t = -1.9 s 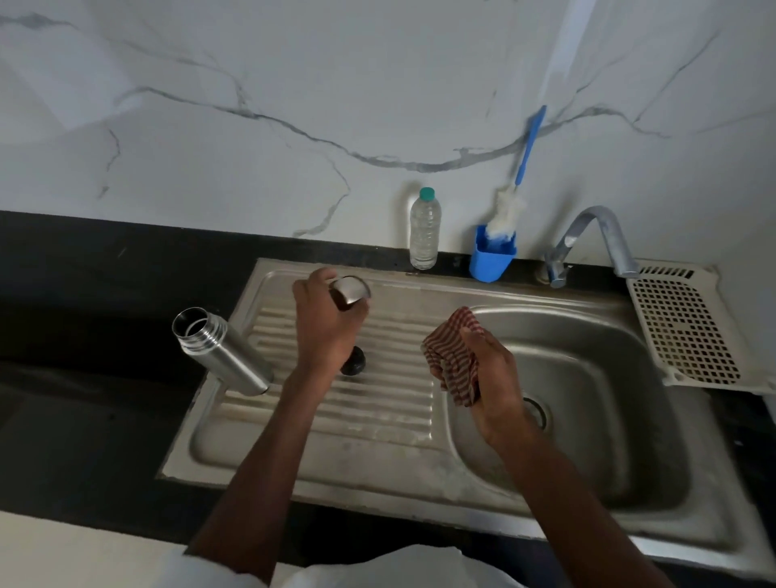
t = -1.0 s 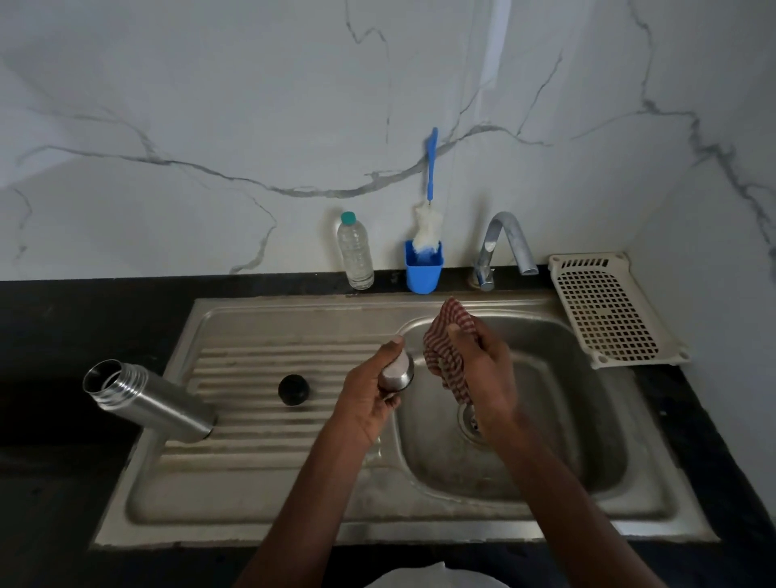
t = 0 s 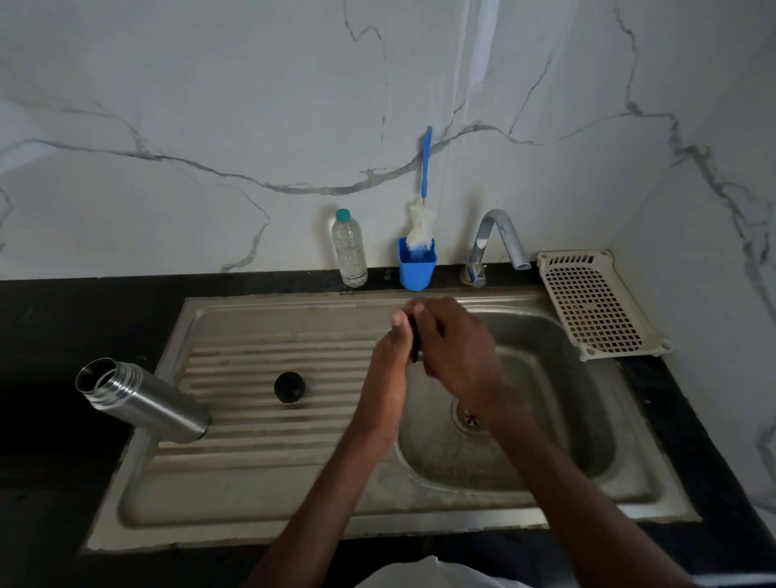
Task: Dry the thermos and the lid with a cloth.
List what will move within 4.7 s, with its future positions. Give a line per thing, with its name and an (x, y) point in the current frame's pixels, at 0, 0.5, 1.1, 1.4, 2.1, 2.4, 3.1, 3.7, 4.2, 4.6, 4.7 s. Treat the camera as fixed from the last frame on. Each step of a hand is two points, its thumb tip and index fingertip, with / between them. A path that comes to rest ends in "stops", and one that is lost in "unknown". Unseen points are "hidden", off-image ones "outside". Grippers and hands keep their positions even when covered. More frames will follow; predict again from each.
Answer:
steel thermos cup lid: (413, 336) (406, 332) (399, 314) (386, 321) (377, 319) (386, 290) hidden hidden hidden (377, 311) (369, 293)
red checkered cloth: (411, 313) (407, 302) (425, 322) (417, 327) (400, 337) (425, 326) (400, 304) (399, 312) (392, 313) (420, 320) (417, 316)
left hand: (396, 316)/(443, 334) (377, 314)/(432, 310) (355, 289)/(431, 300) (372, 294)/(430, 290) (339, 296)/(418, 297) (370, 286)/(416, 280) (310, 288)/(405, 316) (329, 295)/(402, 300) (332, 288)/(409, 288) (333, 295)/(406, 287) (327, 282)/(395, 276)
right hand: (424, 302)/(409, 309) (428, 284)/(412, 298) (420, 265)/(398, 283) (402, 294)/(390, 283) (403, 272)/(389, 274) (419, 287)/(375, 287) (382, 326)/(375, 300) (374, 306)/(380, 295) (376, 312)/(372, 289) (404, 254)/(384, 295) (418, 258)/(377, 287)

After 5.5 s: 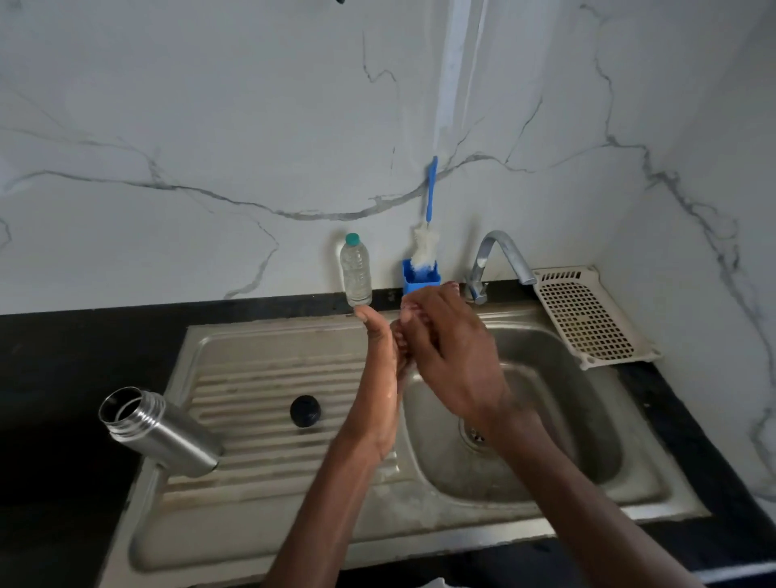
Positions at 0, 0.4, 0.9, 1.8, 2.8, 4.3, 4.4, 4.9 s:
steel thermos cup lid: hidden hidden (380, 323) (259, 458) (256, 463) stops
red checkered cloth: (415, 325) (429, 323) (421, 348) (350, 434) (444, 419) (473, 363) (469, 370) (467, 372)
black thermos stopper: (306, 411) (306, 411) (306, 411) (306, 411) (368, 394) (444, 358) (442, 360) (445, 383)
left hand: (368, 315)/(442, 311) (373, 305)/(439, 302) (340, 323)/(385, 308) (280, 487)/(267, 469) (385, 407)/(362, 393) (446, 371)/(444, 355) (441, 375)/(445, 357) (436, 386)/(433, 375)
right hand: (418, 304)/(407, 306) (407, 307)/(404, 301) (407, 343)/(406, 318) (358, 402)/(321, 420) (452, 400)/(432, 399) (461, 384)/(454, 335) (456, 406)/(453, 345) (473, 387)/(447, 352)

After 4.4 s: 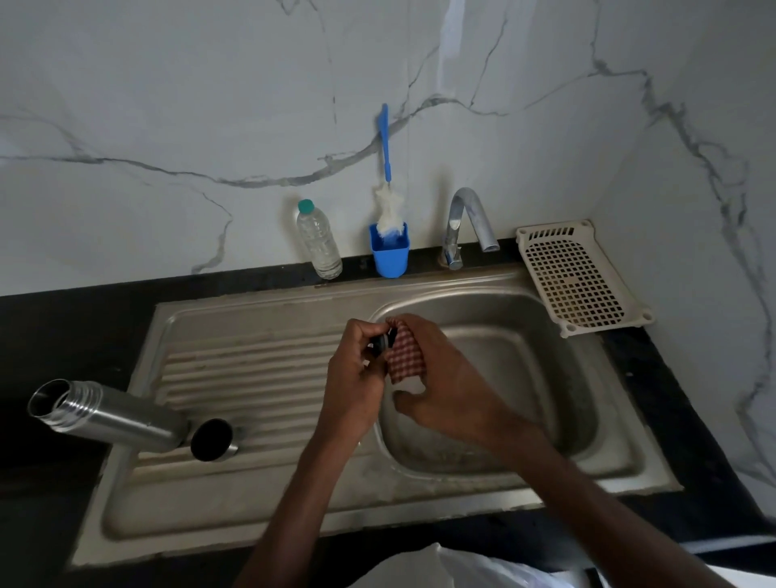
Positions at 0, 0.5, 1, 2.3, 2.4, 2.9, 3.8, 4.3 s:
red checkered cloth: (405, 354) (405, 356) (387, 357) (383, 345) (380, 351) (387, 365) (398, 367) (370, 377)
black thermos stopper: (383, 341) (386, 365) (360, 353) (351, 347) (340, 352) (350, 361) (366, 355) (342, 343)
left hand: (384, 357)/(387, 338) (377, 369)/(375, 357) (358, 366)/(342, 349) (356, 360)/(372, 345) (347, 367)/(364, 352) (352, 378)/(367, 370) (332, 341)/(358, 343) (330, 341)/(350, 336)
right hand: (389, 393)/(389, 327) (409, 372)/(384, 333) (392, 370)/(358, 343) (394, 371)/(363, 317) (397, 375)/(360, 320) (402, 378)/(365, 338) (399, 369)/(373, 336) (385, 395)/(357, 342)

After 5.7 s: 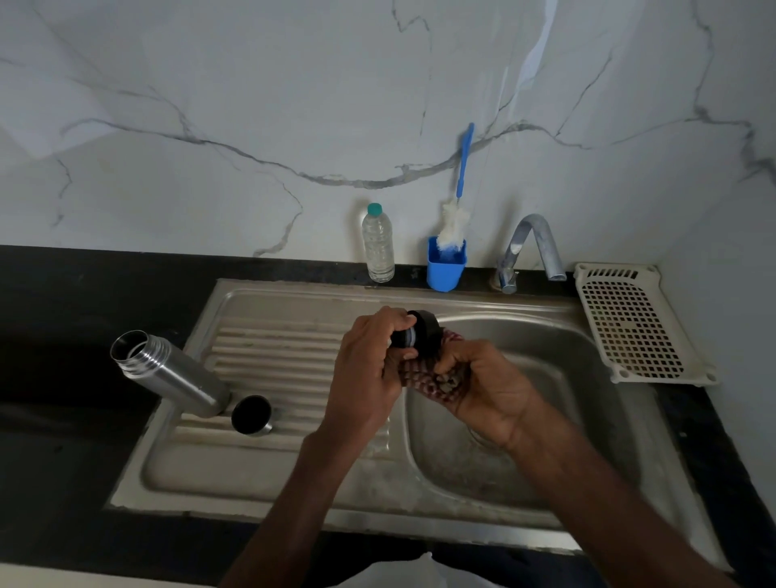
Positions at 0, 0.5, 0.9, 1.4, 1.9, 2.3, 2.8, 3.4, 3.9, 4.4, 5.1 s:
red checkered cloth: (436, 373) (439, 349) (422, 341) (421, 368) (418, 371) (435, 370) (392, 340) (403, 344) (439, 344) (447, 354) (412, 341)
black thermos stopper: (418, 333) (393, 347) (394, 342) (401, 338) (409, 335) (415, 331) (379, 348) (391, 348) (415, 354) (416, 352) (388, 339)
left hand: (405, 348)/(410, 321) (381, 350)/(391, 353) (381, 335)/(387, 343) (404, 350)/(404, 346) (409, 362)/(409, 352) (385, 349)/(401, 329) (382, 338)/(398, 336) (390, 348)/(388, 341) (408, 364)/(403, 355) (412, 363)/(399, 342) (379, 339)/(379, 339)
right hand: (436, 371)/(406, 342) (436, 374)/(413, 314) (418, 381)/(401, 311) (433, 377)/(382, 338) (431, 373)/(386, 334) (442, 372)/(405, 342) (400, 369)/(376, 303) (416, 370)/(386, 304) (435, 380)/(401, 332) (437, 377)/(404, 332) (413, 380)/(393, 303)

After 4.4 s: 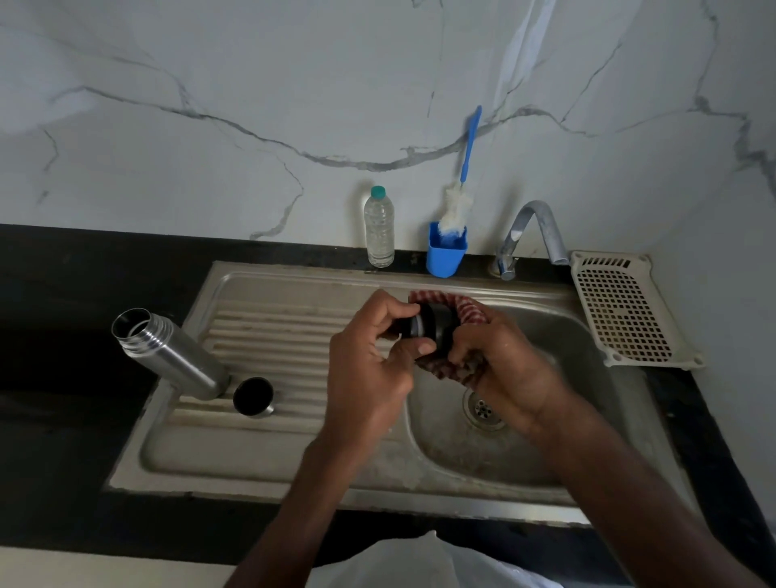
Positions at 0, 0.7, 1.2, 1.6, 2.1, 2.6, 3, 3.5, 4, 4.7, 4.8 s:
red checkered cloth: (461, 331) (426, 320) (398, 338) (435, 349) (410, 316) (383, 350) (384, 372) (376, 368) (406, 386) (493, 364) (533, 361)
black thermos stopper: (430, 329) (401, 317) (377, 312) (411, 310) (385, 318) (358, 332) (319, 352) (306, 362) (333, 382) (327, 385) (327, 385)
left hand: (426, 340)/(414, 318) (393, 317)/(393, 316) (394, 322)/(384, 306) (396, 321)/(389, 296) (391, 333)/(385, 324) (364, 343)/(366, 327) (316, 371)/(312, 362) (333, 369)/(314, 346) (342, 395)/(331, 371) (471, 359)/(475, 368) (514, 333)/(516, 357)
right hand: (450, 354)/(418, 309) (426, 357)/(408, 280) (423, 360)/(383, 285) (436, 352)/(397, 321) (420, 353)/(392, 279) (414, 370)/(365, 302) (380, 392)/(365, 345) (382, 373)/(374, 356) (420, 393)/(413, 381) (515, 379)/(507, 358) (545, 372)/(544, 350)

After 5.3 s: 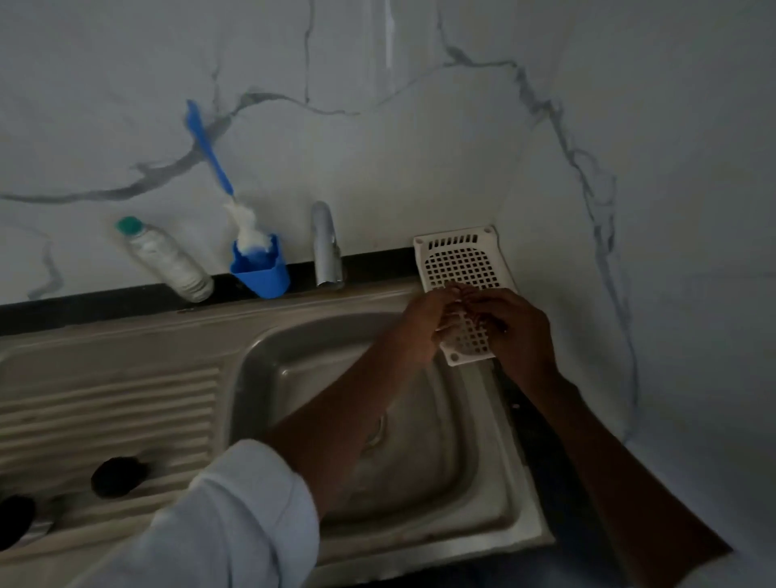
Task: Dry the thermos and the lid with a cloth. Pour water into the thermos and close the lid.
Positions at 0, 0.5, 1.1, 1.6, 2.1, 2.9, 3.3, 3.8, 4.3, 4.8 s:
red checkered cloth: (467, 306) (483, 308) (483, 318) stops
clear plastic water bottle: (169, 262) (169, 262) (169, 262) (169, 262) (169, 262) (173, 351) (198, 483) (174, 503) (138, 526) (76, 530)
teal bottle cap: (130, 225) (130, 225) (130, 225) (130, 225) (130, 225) (142, 284) (106, 414) (86, 510) outside outside
left hand: (457, 298)/(462, 299) (401, 333)/(413, 325) (240, 429)/(222, 394) (202, 423)/(191, 385) (185, 387)/(154, 337) (155, 357)/(158, 354) (140, 397)/(177, 378) (101, 446)/(100, 428) (102, 548)/(110, 558) outside
right hand: (490, 322)/(474, 306) (472, 321)/(461, 309) (297, 420)/(292, 390) (237, 430)/(239, 398) (130, 313)/(195, 269) (135, 349)/(163, 331) (159, 451)/(144, 488) (115, 542)/(135, 501) (82, 584)/(116, 514) (11, 575)/(45, 517)

